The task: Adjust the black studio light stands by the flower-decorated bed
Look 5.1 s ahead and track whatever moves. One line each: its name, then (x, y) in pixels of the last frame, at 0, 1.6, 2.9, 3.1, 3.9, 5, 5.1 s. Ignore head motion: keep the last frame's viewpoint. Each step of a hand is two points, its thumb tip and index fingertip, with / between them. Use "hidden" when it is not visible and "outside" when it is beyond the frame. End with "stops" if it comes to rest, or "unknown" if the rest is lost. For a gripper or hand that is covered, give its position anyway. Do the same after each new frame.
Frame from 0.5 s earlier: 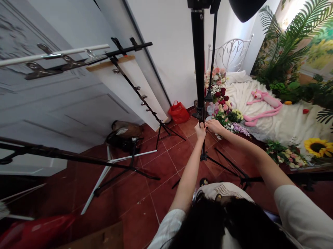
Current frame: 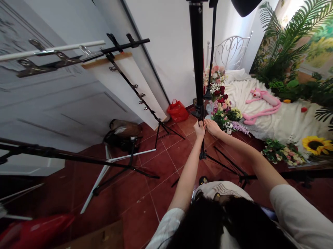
black light stand with bowl reflector: (199, 86) (201, 80) (201, 86) stops
left hand: (200, 121)/(204, 127) (204, 118)/(203, 123) (205, 127)/(203, 128) stops
right hand: (205, 126)/(203, 124) (192, 116)/(195, 120) (196, 128)/(199, 127) (200, 131)/(201, 125) (205, 127)/(202, 123) (204, 123)/(205, 125) (205, 123)/(204, 125)

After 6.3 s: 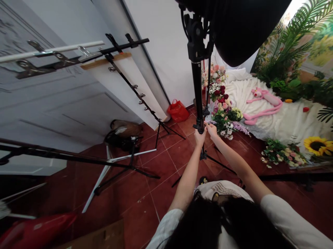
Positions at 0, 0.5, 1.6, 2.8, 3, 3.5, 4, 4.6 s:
black light stand with bowl reflector: (198, 86) hidden (198, 122) stops
black light stand with red-striped lamp: (297, 178) (297, 178) (297, 178) outside outside outside outside outside
right hand: (203, 120)/(210, 127) (214, 131)/(213, 132) (291, 176)/(283, 172) (303, 182)/(298, 191) (306, 181)/(300, 193) (306, 184)/(299, 189) (297, 180)/(302, 194) outside

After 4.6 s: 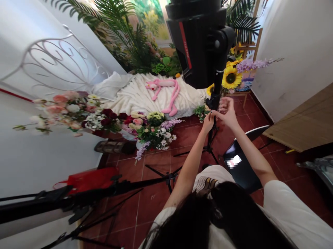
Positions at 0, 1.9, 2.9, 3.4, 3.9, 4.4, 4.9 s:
black light stand with red-striped lamp: (217, 89) (215, 102) (214, 103) (215, 103) (215, 103) (215, 102) (214, 100)
right hand: (213, 112)/(220, 103) (211, 118)/(218, 114) (216, 122)/(217, 130) (214, 127)/(222, 132) (213, 128)/(220, 133) (211, 126)/(220, 132) (211, 124)/(219, 130)

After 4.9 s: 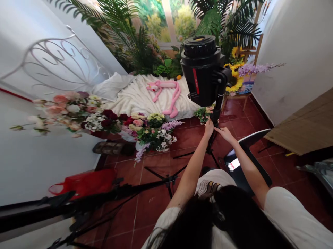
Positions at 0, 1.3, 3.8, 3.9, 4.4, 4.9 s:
black light stand with bowl reflector: (88, 201) (88, 201) outside outside outside outside
left hand: (212, 117)/(217, 121) (88, 210)/(102, 190) (104, 185)/(118, 183) (102, 187)/(119, 184) (103, 189)/(119, 184) (107, 182)/(116, 180)
right hand: (214, 127)/(221, 134) (177, 160)/(186, 161) (93, 182)/(108, 179) (103, 182)/(117, 179) (116, 182)/(119, 178) (109, 206)/(92, 196)

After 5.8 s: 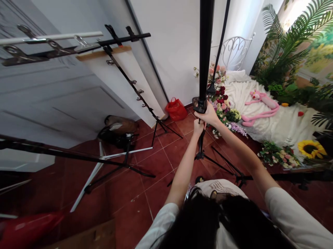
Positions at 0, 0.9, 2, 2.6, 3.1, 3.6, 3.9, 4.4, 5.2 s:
black light stand with bowl reflector: (203, 82) (203, 83) (204, 83) (202, 80) (201, 77) (201, 79) (203, 79) (201, 81) (212, 119)
left hand: (202, 119)/(205, 128) (202, 120)/(204, 129) (202, 119)/(205, 128) (201, 120)/(204, 128) (201, 120)/(204, 129) (201, 120)/(204, 128) (202, 119)/(204, 127) (206, 121)/(204, 123) (304, 162)/(302, 161)
right hand: (192, 112)/(194, 102) (208, 130)/(205, 127) unknown

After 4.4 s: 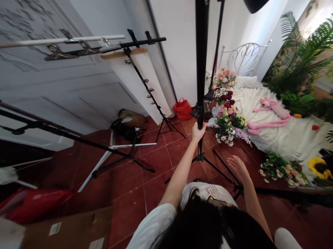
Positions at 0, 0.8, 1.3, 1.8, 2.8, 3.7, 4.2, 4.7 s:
black light stand with bowl reflector: (201, 84) (208, 123) stops
left hand: (206, 124)/(204, 126) (307, 183)/(307, 181) (325, 199)/(313, 205) (325, 206)/(308, 203) unknown
right hand: (233, 157)/(233, 157) (284, 206)/(281, 204) (299, 222)/(294, 218) (303, 207)/(291, 216) (303, 183)/(330, 191) outside (310, 210)/(320, 221) (294, 202)/(296, 218)

